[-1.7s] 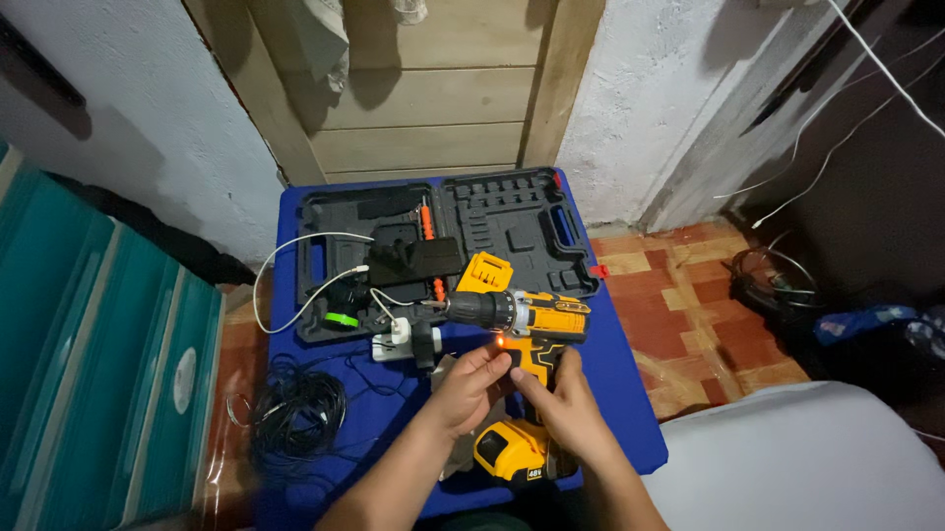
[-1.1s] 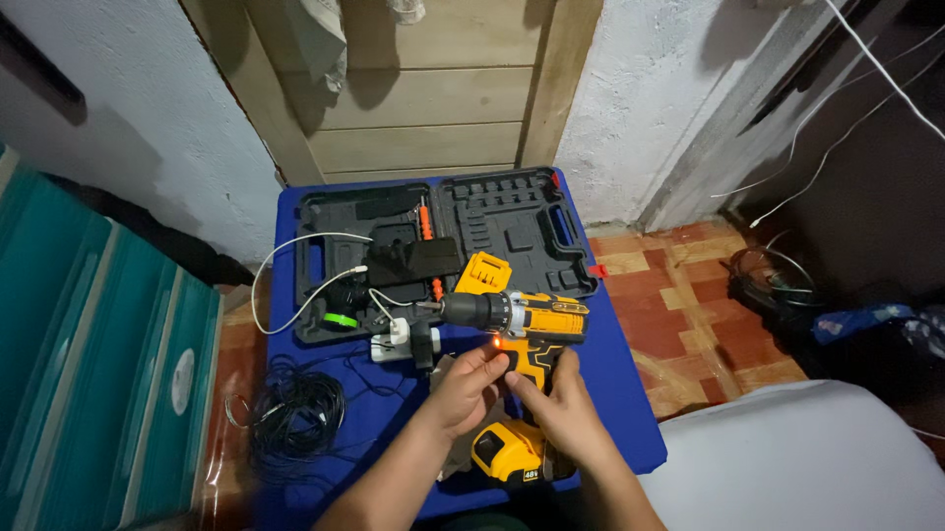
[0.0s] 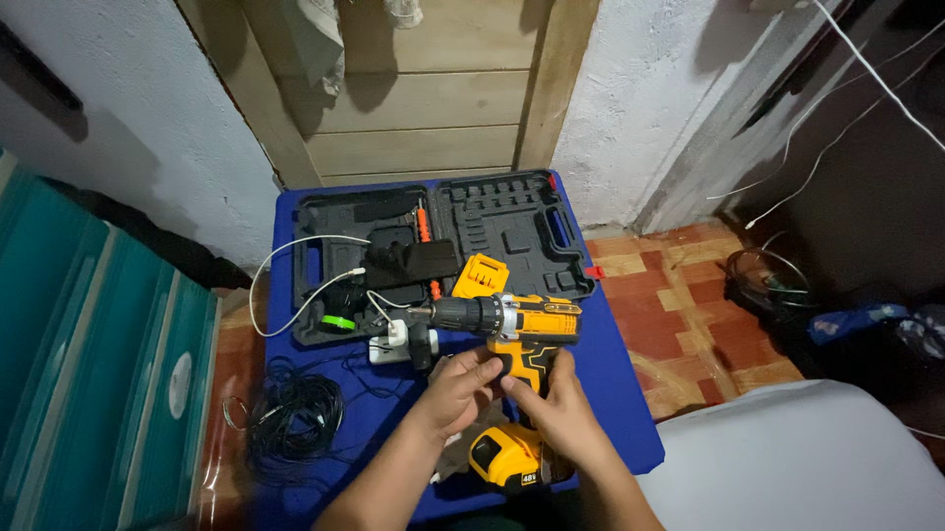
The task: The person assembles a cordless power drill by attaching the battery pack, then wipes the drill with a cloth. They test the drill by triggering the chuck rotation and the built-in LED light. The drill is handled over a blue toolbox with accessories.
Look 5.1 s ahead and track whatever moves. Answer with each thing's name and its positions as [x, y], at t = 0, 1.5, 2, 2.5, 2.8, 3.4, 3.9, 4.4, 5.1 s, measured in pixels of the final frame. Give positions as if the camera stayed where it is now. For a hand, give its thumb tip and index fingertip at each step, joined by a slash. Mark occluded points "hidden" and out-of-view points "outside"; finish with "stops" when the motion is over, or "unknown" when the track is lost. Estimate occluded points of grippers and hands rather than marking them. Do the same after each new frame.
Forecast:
left hand: [495, 361]/[519, 350] [494, 363]/[515, 355] [500, 365]/[518, 363] [508, 369]/[514, 368] stops
right hand: [510, 380]/[539, 360] [519, 374]/[523, 356] [524, 361]/[511, 361] [522, 355]/[502, 368] [524, 355]/[500, 370] [529, 353]/[503, 365] [526, 355]/[501, 368] [527, 355]/[503, 370] [535, 352]/[503, 370]

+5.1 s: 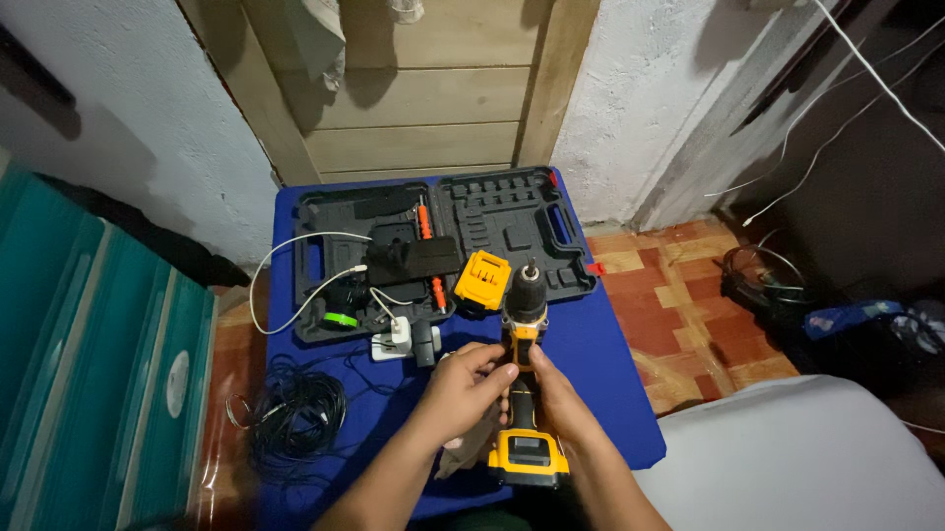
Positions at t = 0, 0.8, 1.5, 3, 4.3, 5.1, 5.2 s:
whitish cleaning cloth: [468, 445] [470, 445] [472, 444] [513, 358] [488, 323] [495, 352] [494, 355]
left hand: [513, 372]/[516, 357] [514, 373]/[517, 360] [510, 372]/[515, 359] [515, 379]/[536, 353] [492, 354]/[496, 313] [494, 378]/[507, 345] [500, 388]/[518, 356]
right hand: [535, 348]/[504, 366] [528, 351]/[504, 368] [541, 345]/[504, 366] [556, 341]/[508, 348] [547, 350]/[490, 376] [561, 344]/[499, 379] [558, 346]/[503, 374]

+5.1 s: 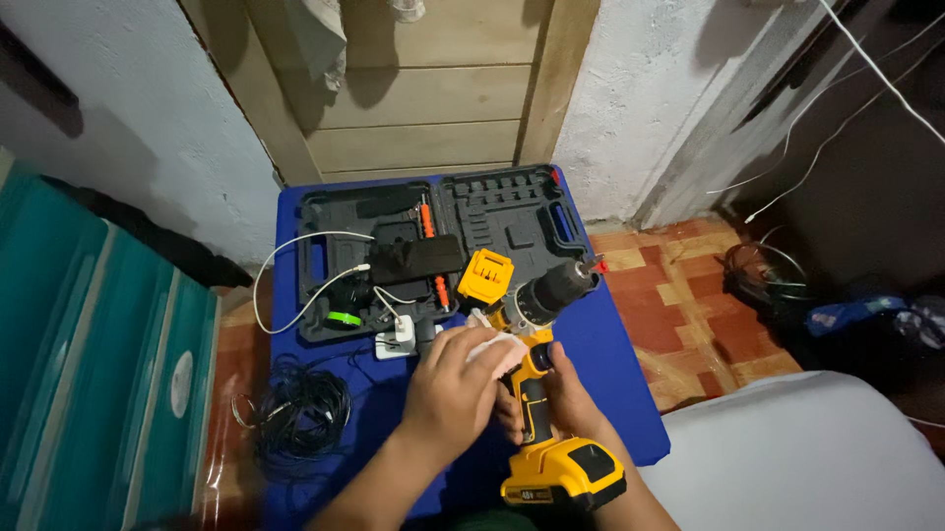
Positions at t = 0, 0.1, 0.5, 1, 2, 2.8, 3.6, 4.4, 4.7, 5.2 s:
yellow and black cordless drill: [532, 378] [532, 378] [523, 383] [532, 379] [531, 355] [524, 350] [524, 348] [536, 341] [531, 338] [516, 337]
whitish cleaning cloth: [496, 348] [495, 352] [476, 309] [500, 354] [485, 324] [496, 347] [492, 360] [493, 346] stops
left hand: [495, 374]/[508, 341] [502, 385]/[519, 352] [478, 335]/[488, 297] [505, 387]/[528, 355] [477, 345]/[501, 326] [498, 323]/[501, 302] [499, 337]/[502, 322] [493, 325]/[498, 313] [483, 320]/[483, 303] [495, 328]/[497, 308]
right hand: [562, 340]/[500, 375] [559, 343]/[504, 371] [552, 353]/[489, 389] [565, 336]/[501, 367] [549, 333]/[510, 354] [524, 336]/[513, 329] [525, 334]/[517, 331] [529, 332]/[537, 326] [527, 332]/[536, 325] [510, 338]/[527, 333]

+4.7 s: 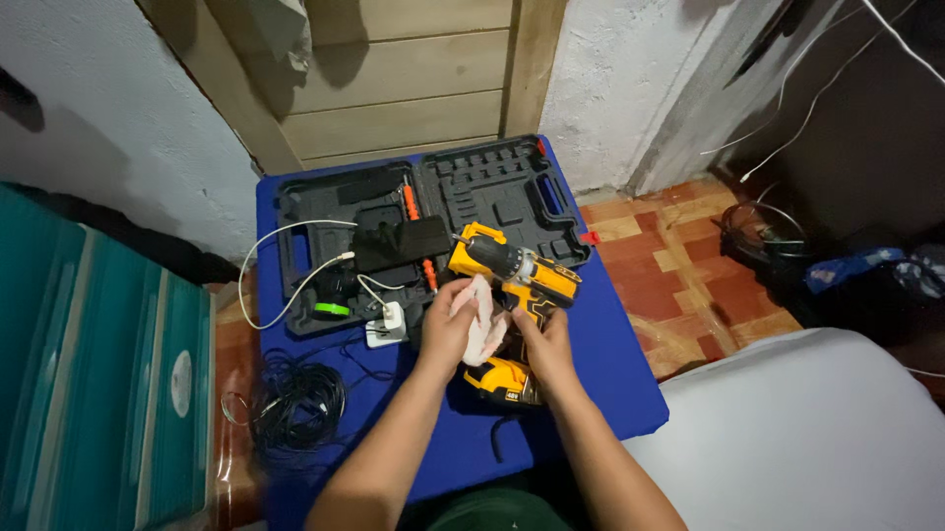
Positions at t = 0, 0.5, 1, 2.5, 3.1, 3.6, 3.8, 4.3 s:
whitish cleaning cloth: [480, 320] [483, 322] [487, 306] [479, 284] [484, 279] [489, 299] [484, 312] [485, 307]
left hand: [474, 301]/[474, 284] [486, 309]/[487, 288] [489, 315]/[498, 293] [532, 311]/[540, 287] [479, 292]/[490, 262] [497, 324]/[503, 288] [519, 351]/[525, 319] [505, 321]/[520, 301]
right hand: [519, 311]/[529, 303] [503, 317]/[520, 311] [503, 320]/[521, 311] [509, 331]/[516, 304] [506, 329]/[512, 325] [526, 316]/[511, 321] [533, 315]/[514, 319] [538, 311]/[518, 311]

